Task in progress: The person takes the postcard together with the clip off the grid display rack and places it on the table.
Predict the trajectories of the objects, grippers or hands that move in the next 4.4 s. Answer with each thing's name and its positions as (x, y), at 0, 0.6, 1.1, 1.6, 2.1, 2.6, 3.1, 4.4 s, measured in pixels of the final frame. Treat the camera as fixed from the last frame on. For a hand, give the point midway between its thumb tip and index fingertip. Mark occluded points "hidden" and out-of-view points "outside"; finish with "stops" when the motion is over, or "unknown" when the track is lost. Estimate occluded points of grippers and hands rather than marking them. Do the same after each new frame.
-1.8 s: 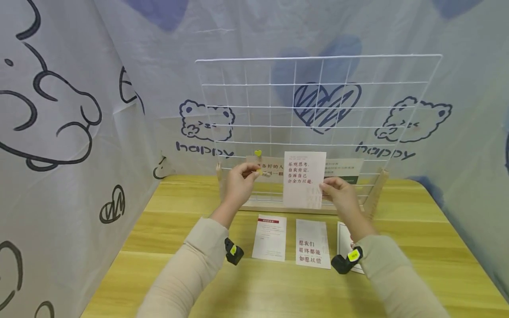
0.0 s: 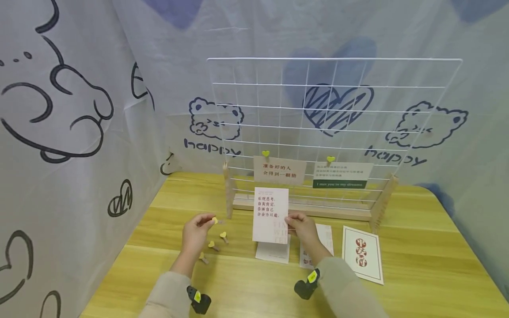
pink portrait postcard with four lines of red text: (270, 216) (260, 224) (252, 228) (246, 234) stops
yellow heart clip: (215, 220) (208, 235) (210, 254) (210, 265) (209, 267) (210, 265) (208, 265) (206, 266)
left hand: (215, 215) (208, 229) (212, 247) (210, 258) (208, 259) (209, 259) (207, 258) (205, 253)
right hand: (283, 214) (271, 222) (264, 225) (256, 230) (254, 232) (257, 233) (256, 233) (261, 231)

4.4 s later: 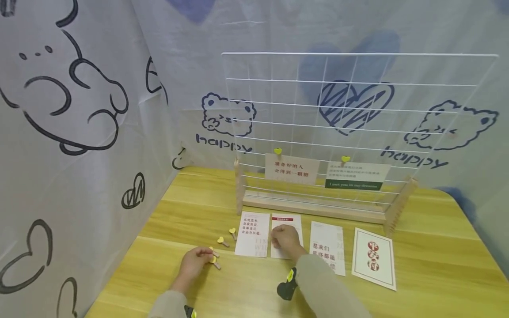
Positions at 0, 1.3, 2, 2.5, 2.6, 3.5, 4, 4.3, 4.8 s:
left hand: (214, 249) (229, 219) (245, 199) (254, 184) (256, 180) (269, 158) (276, 148) stops
right hand: (270, 229) (289, 208) (304, 197) (311, 187) (312, 185) (315, 177) (314, 176) stops

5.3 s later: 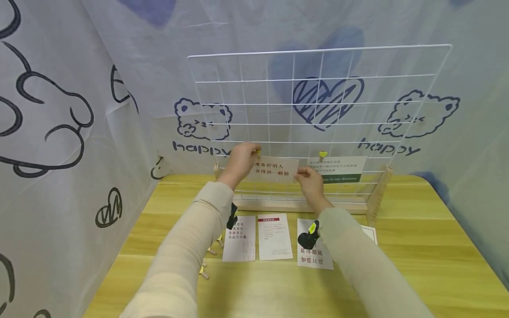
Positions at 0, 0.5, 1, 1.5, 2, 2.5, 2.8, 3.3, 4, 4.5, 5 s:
pale landscape postcard with two lines of red text: (272, 170) (272, 170) (271, 171) (270, 174) (272, 178) (272, 186) (272, 195) (274, 211) (275, 233) (277, 247) (277, 265)
yellow heart clip: (258, 153) (257, 155) (256, 154) (257, 153) (251, 158) (246, 168) (243, 175) (241, 193) (232, 220) (226, 235) (222, 254)
left hand: (258, 152) (257, 153) (255, 153) (253, 151) (249, 157) (244, 165) (242, 173) (239, 190) (231, 216) (225, 230) (222, 246)
right hand: (291, 172) (291, 174) (292, 175) (291, 177) (292, 180) (292, 188) (292, 197) (294, 212) (297, 232) (298, 244) (297, 259)

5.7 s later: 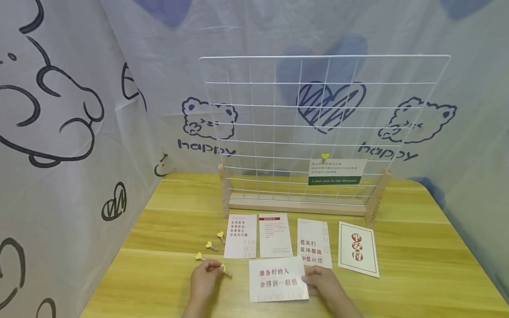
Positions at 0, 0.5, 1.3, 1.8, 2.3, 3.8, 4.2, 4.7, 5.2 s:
left hand: (223, 260) (225, 263) (225, 261) (224, 260) (224, 252) (261, 203) (277, 191) (298, 174) (314, 162)
right hand: (298, 272) (301, 276) (303, 281) (304, 281) (305, 271) (329, 218) (335, 203) (346, 187) (357, 175)

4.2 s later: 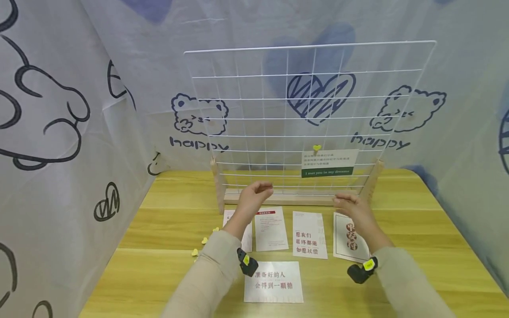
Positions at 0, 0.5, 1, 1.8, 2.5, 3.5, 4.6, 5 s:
white and green postcard: (329, 163) (329, 163) (329, 163) (329, 163) (330, 163) (331, 166) (327, 173) (324, 181)
yellow heart clip: (317, 148) (317, 148) (317, 148) (317, 148) (317, 148) (317, 149) (313, 150) (304, 157)
left hand: (270, 185) (290, 168) (306, 155) (315, 148) (314, 146) (312, 149) (310, 149) (300, 156)
right hand: (328, 196) (338, 179) (349, 167) (349, 159) (350, 157) (349, 163) (346, 169) (342, 177)

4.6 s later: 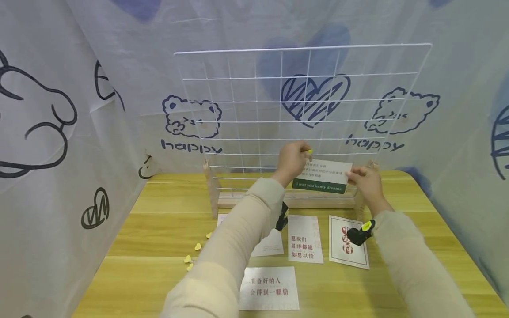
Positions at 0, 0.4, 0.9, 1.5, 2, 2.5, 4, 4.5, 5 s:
white and green postcard: (322, 176) (319, 185) (317, 193) (313, 201) (312, 213) (312, 225) (318, 259) (326, 271) (332, 280)
yellow heart clip: (309, 153) (299, 161) (280, 172) (268, 182) (258, 197) (244, 212) (211, 260) (209, 272) (209, 282)
left hand: (305, 153) (295, 159) (278, 170) (267, 180) (258, 194) (244, 208) (212, 255) (211, 266) (210, 275)
right hand: (341, 172) (337, 180) (337, 188) (334, 197) (331, 205) (333, 214) (337, 241) (344, 251) (349, 260)

